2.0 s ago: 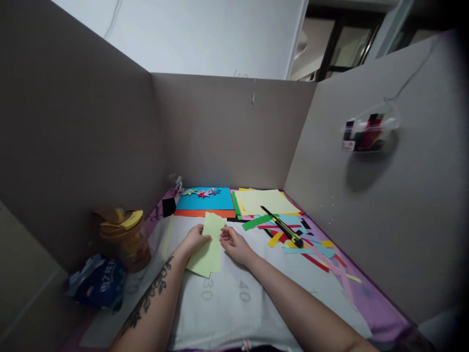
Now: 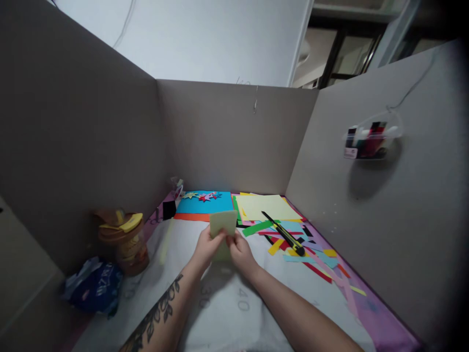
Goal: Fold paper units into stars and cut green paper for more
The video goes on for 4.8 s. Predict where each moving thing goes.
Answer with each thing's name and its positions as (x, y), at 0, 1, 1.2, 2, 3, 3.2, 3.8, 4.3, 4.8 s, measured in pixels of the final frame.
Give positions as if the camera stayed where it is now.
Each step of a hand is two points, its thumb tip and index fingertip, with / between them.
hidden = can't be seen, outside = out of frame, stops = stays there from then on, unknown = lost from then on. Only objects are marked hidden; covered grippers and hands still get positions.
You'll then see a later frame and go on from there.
light green paper sheets: (223, 234) (217, 231) (219, 233) (216, 242) (216, 238) (204, 232) (215, 241) (223, 235) (227, 235)
left hand: (225, 229)/(225, 227) (223, 229)/(225, 229) (221, 233)/(226, 227) (207, 221)/(221, 219) (221, 241)/(226, 225) (201, 219)/(213, 214) (202, 219)/(223, 222) (210, 223)/(234, 228) (232, 246)/(237, 234)
right hand: (228, 235)/(223, 230) (222, 242)/(218, 238) (222, 244)/(219, 243) (237, 250)/(229, 242) (220, 265)/(217, 237) (236, 250)/(229, 233) (237, 251)/(230, 254) (236, 244)/(237, 250) (238, 243)/(239, 248)

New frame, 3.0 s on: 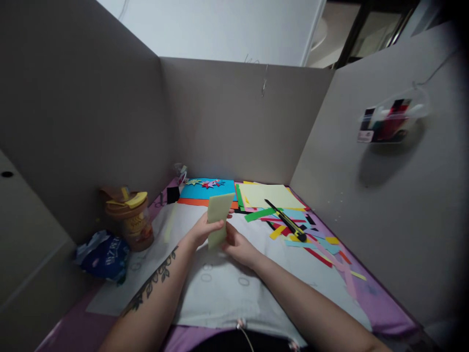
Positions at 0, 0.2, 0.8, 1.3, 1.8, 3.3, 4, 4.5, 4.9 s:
light green paper sheets: (218, 220) (207, 214) (218, 223) (226, 218) (229, 217) (240, 217) (232, 208) (232, 208) (235, 212)
left hand: (224, 222)/(229, 208) (204, 201)/(216, 198) (205, 201)/(226, 206) (212, 205)/(237, 212) (235, 228)/(239, 217) (238, 232)/(237, 225) (235, 226)/(233, 217) stops
right hand: (222, 245)/(219, 219) (238, 233)/(232, 216) (239, 232)/(232, 235) (238, 227)/(239, 232) (240, 225)/(241, 231) (247, 220)/(252, 225) (245, 219)/(248, 214) (243, 223)/(246, 229) (245, 226)/(247, 229)

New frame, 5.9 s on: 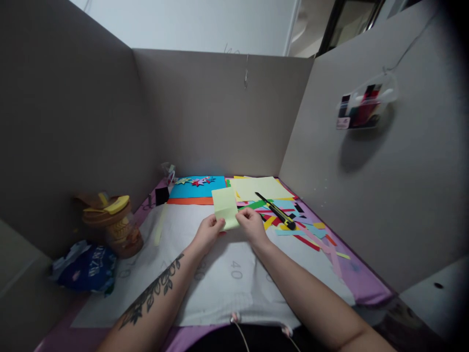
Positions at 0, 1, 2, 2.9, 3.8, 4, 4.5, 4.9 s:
left hand: (227, 219)/(228, 219) (223, 219)/(226, 214) (229, 226)/(226, 217) (226, 223)/(223, 220) (226, 222)/(225, 227) (221, 217)/(221, 220) (216, 211)/(221, 216) (218, 215)/(216, 210)
right hand: (238, 215)/(240, 219) (236, 214)/(238, 216) (237, 215)/(241, 219) (228, 220)/(229, 220) (235, 214)/(242, 220) (234, 216)/(241, 222) (237, 214)/(236, 215) (238, 218)/(233, 218)

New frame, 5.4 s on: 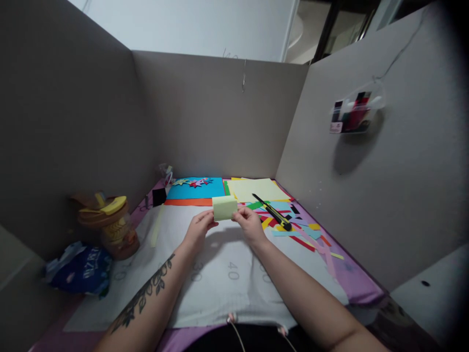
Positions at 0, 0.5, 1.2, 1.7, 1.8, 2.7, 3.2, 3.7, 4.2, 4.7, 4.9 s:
left hand: (215, 213)/(221, 211) (213, 211)/(218, 215) (216, 216)/(219, 212) (215, 213)/(232, 217) (210, 210)/(231, 215) (207, 208)/(228, 212) (209, 210)/(228, 214) (225, 235)/(231, 219) (229, 229)/(229, 223) stops
right hand: (234, 213)/(237, 218) (235, 213)/(235, 217) (236, 213)/(235, 215) (230, 215)/(232, 217) (232, 215)/(236, 210) (230, 218)/(231, 220) (226, 225)/(233, 228) (225, 225)/(228, 220) (234, 214)/(239, 219) stops

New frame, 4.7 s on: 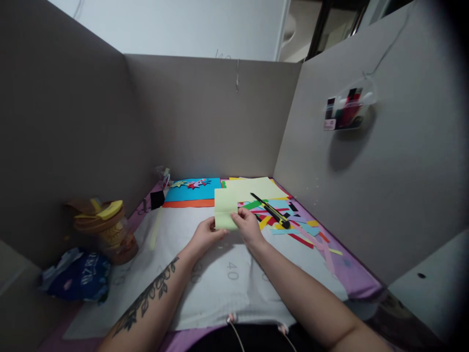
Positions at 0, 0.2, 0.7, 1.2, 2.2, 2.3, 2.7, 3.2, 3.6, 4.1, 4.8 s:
left hand: (228, 231)/(227, 223) (228, 231)/(226, 220) (227, 227)/(227, 223) (228, 229)/(229, 223) (220, 221)/(219, 222) (220, 221)/(219, 223) (221, 221)/(221, 222) (219, 224)/(219, 221) (221, 225)/(216, 215) (219, 220)/(215, 223) (219, 221)/(214, 218)
right hand: (232, 213)/(237, 219) (231, 214)/(236, 219) (231, 214)/(235, 220) (229, 216)/(227, 214) (221, 225)/(224, 229) (220, 224)/(223, 228) (223, 223)/(225, 228) (227, 220)/(226, 222) (230, 214)/(232, 212) (230, 213)/(231, 211) (228, 215)/(228, 219)

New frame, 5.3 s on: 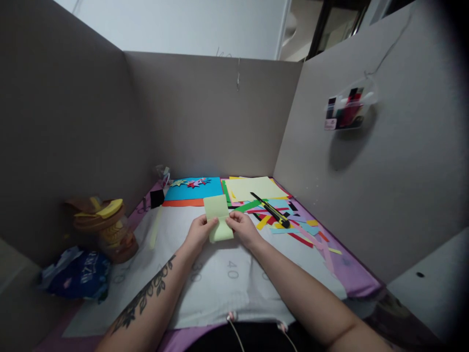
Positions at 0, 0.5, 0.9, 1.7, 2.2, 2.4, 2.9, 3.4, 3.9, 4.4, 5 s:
light green paper sheets: (218, 218) (220, 218) (204, 212) (202, 212) (202, 211) (202, 211) (207, 212) (209, 212) (205, 211) (216, 222) (221, 209)
left hand: (219, 219)/(220, 218) (222, 223)/(225, 219) (207, 210)/(219, 207) (207, 213)/(213, 202) (210, 211)/(210, 200) (210, 212)/(212, 200) (211, 212)/(215, 210) (212, 213)/(212, 212) (207, 212)/(206, 208) (218, 224)/(216, 224) (212, 215)/(213, 215)
right hand: (225, 219)/(230, 223) (226, 218)/(230, 221) (220, 226)/(218, 227) (215, 228)/(214, 230) (216, 227)/(215, 231) (221, 222)/(220, 227) (226, 217)/(228, 224) (223, 219)/(226, 225) (215, 227)/(218, 231) (224, 219)/(227, 222) (229, 214)/(230, 214)

